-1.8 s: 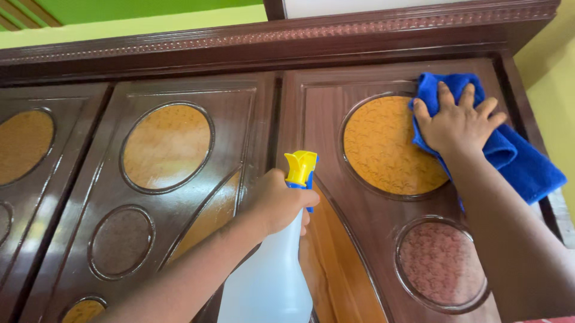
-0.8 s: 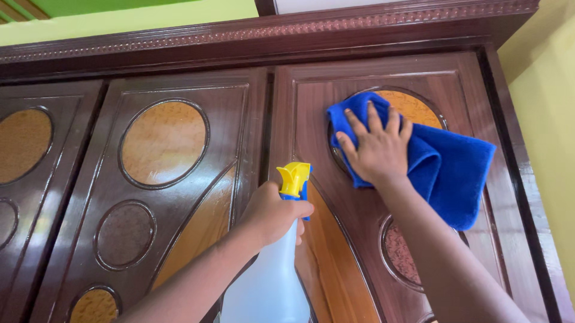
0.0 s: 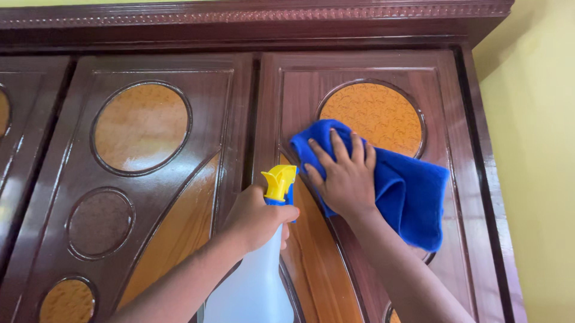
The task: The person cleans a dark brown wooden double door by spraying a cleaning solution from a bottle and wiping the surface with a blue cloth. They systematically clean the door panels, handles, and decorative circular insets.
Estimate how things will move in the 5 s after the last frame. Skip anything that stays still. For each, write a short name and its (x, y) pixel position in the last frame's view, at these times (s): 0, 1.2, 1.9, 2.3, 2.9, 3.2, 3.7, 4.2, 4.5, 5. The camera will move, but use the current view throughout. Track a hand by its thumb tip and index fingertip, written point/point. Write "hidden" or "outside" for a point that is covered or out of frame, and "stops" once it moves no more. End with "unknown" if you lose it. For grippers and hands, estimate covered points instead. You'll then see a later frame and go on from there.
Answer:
blue cloth: (377, 183) (464, 296) (451, 321) (460, 291) (440, 274) (462, 299) outside (419, 281) (411, 254) (447, 261)
spray bottle with yellow and blue nozzle: (259, 260) (301, 298) (320, 308) (315, 308) (302, 301) (299, 302) (296, 304) (290, 307) (285, 310) (275, 316)
left hand: (295, 214)/(286, 215) (334, 265)/(329, 263) (348, 268)/(346, 269) (346, 272)/(340, 274) (333, 273)/(327, 276) (328, 277)/(323, 280) (323, 287)/(315, 296) (317, 288)/(311, 292) (313, 288)/(307, 293) (302, 298)/(295, 303)
right hand: (308, 167)/(312, 140) (412, 237)/(433, 220) (386, 291)/(400, 260) (375, 250)/(387, 217) (360, 241)/(370, 210) (389, 254)/(408, 227) (387, 305)/(398, 277) (345, 262)/(348, 228) (339, 225)/(348, 193) (388, 210)/(410, 189)

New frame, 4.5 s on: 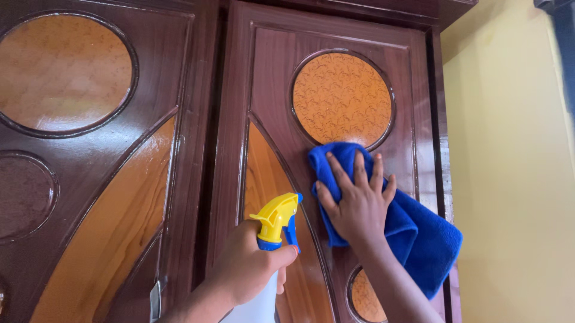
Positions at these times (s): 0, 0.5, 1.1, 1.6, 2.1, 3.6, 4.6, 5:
blue cloth: (386, 219) (413, 226) (387, 233) (388, 263) (413, 297) (401, 322) outside outside
spray bottle with yellow and blue nozzle: (262, 273) (250, 278) (260, 278) (275, 286) (306, 300) outside outside outside
left hand: (293, 251)/(286, 256) (280, 261)/(271, 265) (289, 260)/(280, 264) (299, 276)/(294, 278) (325, 310)/(319, 310) outside outside outside
right hand: (318, 186)/(331, 154) (367, 175)/(390, 156) (318, 217)/(322, 185) (328, 240)/(343, 208) (375, 269)/(412, 247) (345, 305)/(359, 276) outside (331, 314)/(337, 281)

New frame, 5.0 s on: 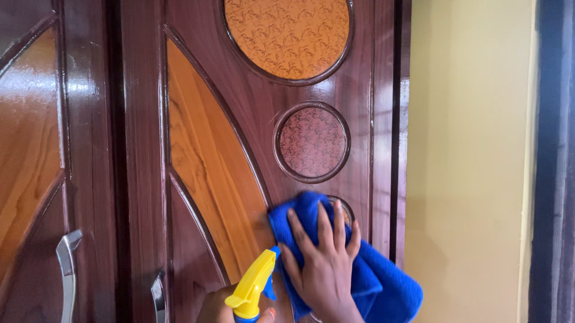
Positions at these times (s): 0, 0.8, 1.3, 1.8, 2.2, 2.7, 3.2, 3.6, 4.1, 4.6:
blue cloth: (343, 260) (348, 269) (337, 301) outside outside outside outside outside outside outside
spray bottle with yellow and blue nozzle: (252, 289) (243, 293) (233, 303) outside outside outside outside outside outside outside
left hand: (267, 314)/(262, 279) outside/(258, 293) outside/(256, 297) outside/(257, 314) outside outside outside outside outside outside
right hand: (282, 248)/(291, 212) (318, 235)/(352, 213) (302, 282)/(338, 257) (302, 317)/(338, 290) outside/(341, 317) outside outside (317, 299)/(342, 271) outside/(315, 303) outside/(336, 306)

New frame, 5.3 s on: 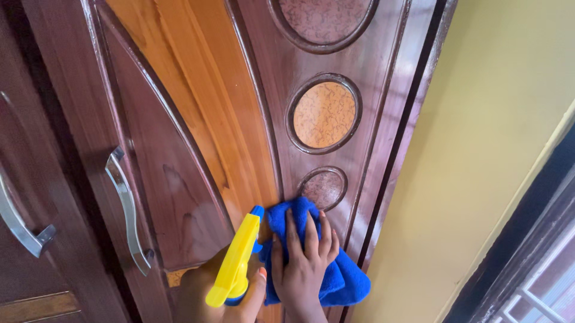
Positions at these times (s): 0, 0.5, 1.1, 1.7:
blue cloth: (313, 255) (322, 220) (327, 231) (315, 259)
spray bottle with yellow and blue nozzle: (235, 269) (226, 279) (224, 274) (228, 282)
left hand: (260, 276)/(252, 232) (253, 276)/(238, 238) (249, 276)/(241, 237) (256, 278)/(247, 247)
right hand: (277, 239)/(290, 213) (294, 191)/(321, 160) (308, 204)/(351, 184) (293, 235)/(343, 219)

